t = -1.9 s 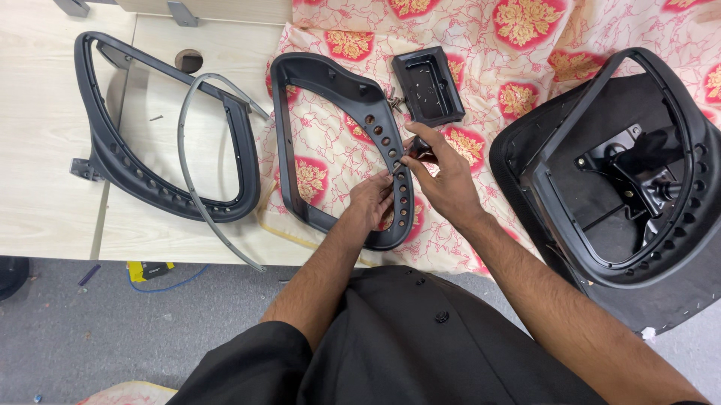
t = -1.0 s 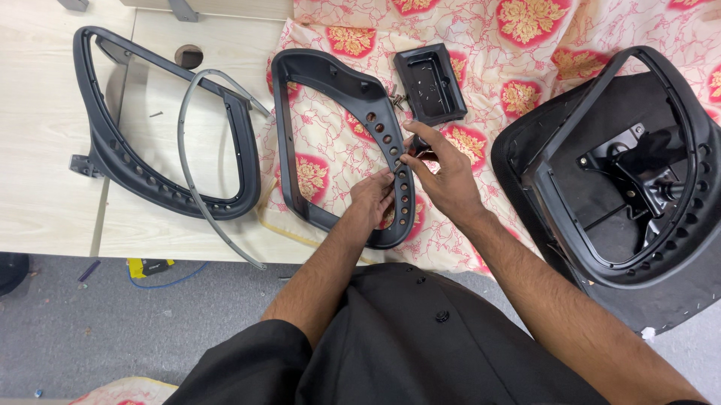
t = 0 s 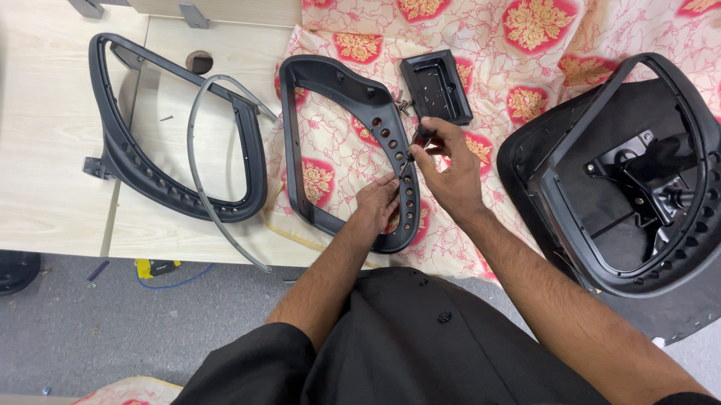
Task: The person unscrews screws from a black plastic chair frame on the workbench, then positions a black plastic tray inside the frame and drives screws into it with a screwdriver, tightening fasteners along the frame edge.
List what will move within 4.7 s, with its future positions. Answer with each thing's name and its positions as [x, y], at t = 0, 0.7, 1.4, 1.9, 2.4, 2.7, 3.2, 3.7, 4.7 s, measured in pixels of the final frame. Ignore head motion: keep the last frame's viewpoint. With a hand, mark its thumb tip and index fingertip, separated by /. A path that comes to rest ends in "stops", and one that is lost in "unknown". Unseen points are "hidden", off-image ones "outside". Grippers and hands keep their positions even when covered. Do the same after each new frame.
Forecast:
red and black screwdriver: [415, 147] [410, 139] [402, 141] [406, 144] [404, 146] [406, 143] [410, 147] [412, 150] [419, 153]
right hand: [413, 150]/[427, 122] [406, 131]/[417, 102] [403, 142]/[404, 113] [414, 147]/[417, 117] [407, 148]/[409, 120] [399, 148]/[414, 121] [407, 148]/[421, 122] [413, 142]/[429, 124] [420, 147]/[439, 127]

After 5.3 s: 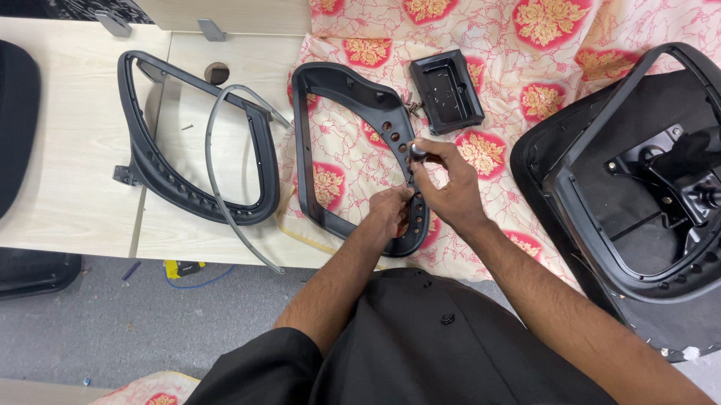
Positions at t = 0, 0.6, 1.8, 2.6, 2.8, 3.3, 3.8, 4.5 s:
red and black screwdriver: [415, 161] [407, 158] [412, 153] [419, 153] [415, 155] [417, 154] [416, 152] [411, 147]
right hand: [413, 169]/[418, 146] [408, 170]/[414, 147] [410, 152]/[412, 137] [418, 156]/[424, 127] [409, 158]/[415, 134] [416, 150]/[424, 128] [416, 149]/[421, 125] [401, 144]/[415, 121]

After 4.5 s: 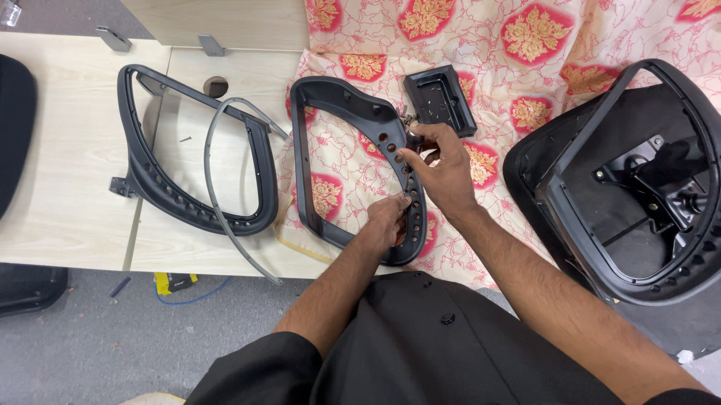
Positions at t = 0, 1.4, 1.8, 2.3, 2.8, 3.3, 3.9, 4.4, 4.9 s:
red and black screwdriver: [411, 155] [400, 154] [403, 156] [409, 159] [407, 160] [409, 157] [403, 157] [402, 159] [445, 146]
left hand: [409, 199]/[409, 195] [412, 203]/[411, 198] [411, 201]/[411, 197] [410, 199]/[412, 198] [409, 198]/[410, 196] [410, 199]/[409, 195] [409, 198]/[409, 195] [409, 200]/[409, 195] [381, 201]/[387, 196]
right hand: [402, 153]/[414, 131] [398, 155]/[398, 136] [391, 155]/[398, 136] [406, 156]/[411, 135] [407, 158]/[406, 135] [409, 160]/[412, 129] [400, 160]/[402, 132] [396, 161]/[404, 137] [464, 129]/[482, 113]

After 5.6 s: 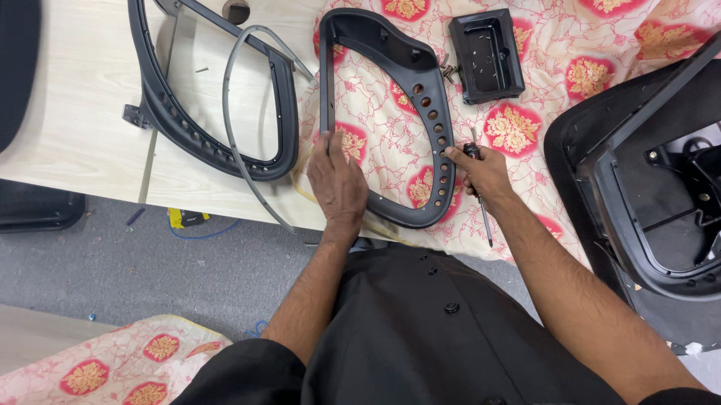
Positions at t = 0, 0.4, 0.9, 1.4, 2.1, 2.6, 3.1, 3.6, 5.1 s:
black plastic chair frame with holes: [421, 94] [417, 99] [438, 104] [468, 183] [467, 201] [460, 195] [452, 190] [449, 204] [449, 204]
red and black screwdriver: [479, 189] [474, 188] [470, 188] [514, 218] [518, 237] [528, 199] [523, 106] [531, 72] [469, 142]
black rectangular plastic tray: [486, 56] [486, 56] [486, 56] [486, 56] [486, 56] [486, 56] [486, 56] [493, 48] [425, 154]
left hand: [351, 160]/[337, 132] [333, 144]/[319, 139] [327, 127]/[319, 118] [383, 124]/[385, 112] [419, 105]/[430, 91] [412, 101]/[422, 82] [419, 101]/[425, 79] [468, 86]/[460, 86] [389, 144]/[378, 135]
right hand: [449, 151]/[453, 156] [440, 159]/[443, 159] [455, 142]/[455, 154] [490, 180]/[496, 190] [500, 196]/[506, 212] [504, 181]/[515, 200] [505, 99]/[514, 96] [511, 77]/[527, 86] [456, 151]/[462, 134]

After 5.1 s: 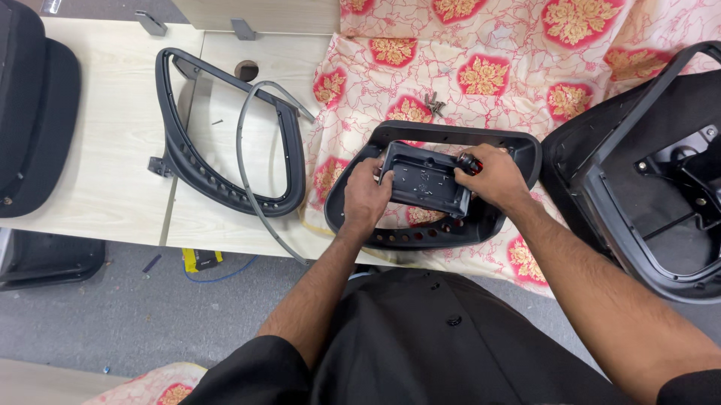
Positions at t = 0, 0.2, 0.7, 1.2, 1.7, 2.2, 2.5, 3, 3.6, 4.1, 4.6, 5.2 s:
red and black screwdriver: [469, 165] [462, 170] [480, 172] [490, 178] [494, 179] [505, 182] [484, 192] [481, 188] [507, 202] [536, 184] stops
left hand: [391, 173]/[380, 165] [385, 183]/[375, 177] [395, 187]/[388, 176] [409, 186]/[416, 182] [413, 191]/[412, 194] [410, 189]/[412, 186] [408, 189]/[414, 182] [406, 188]/[404, 186] [445, 200]/[445, 195] [457, 213]/[456, 209] [456, 198]/[458, 199] [453, 196]/[458, 196]
right hand: [457, 175]/[461, 158] [451, 177]/[452, 161] [468, 174]/[476, 164] [478, 177]/[487, 171] [482, 177]/[488, 171] [493, 175]/[497, 170] [469, 194]/[484, 197] [466, 194]/[478, 196] [491, 162]/[492, 162] [555, 153]/[559, 142] [564, 163]/[575, 148] [567, 165]/[581, 153]

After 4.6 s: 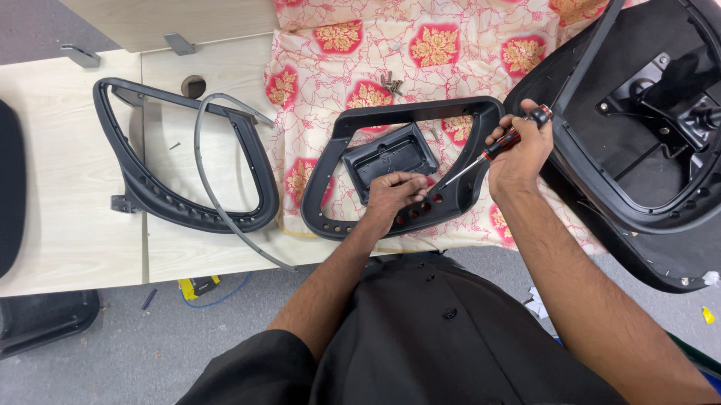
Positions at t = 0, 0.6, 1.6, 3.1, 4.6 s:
red and black screwdriver: [496, 149] [499, 147] [490, 144] [484, 138] [481, 142]
left hand: [422, 179]/[425, 179] [419, 178]/[424, 176] [427, 182]/[431, 181] [416, 158]/[422, 164] [422, 156]/[426, 158]
right hand: [518, 121]/[526, 104] [522, 122]/[533, 107] [513, 120]/[521, 104] [509, 125]/[512, 128] [501, 131]/[507, 137]

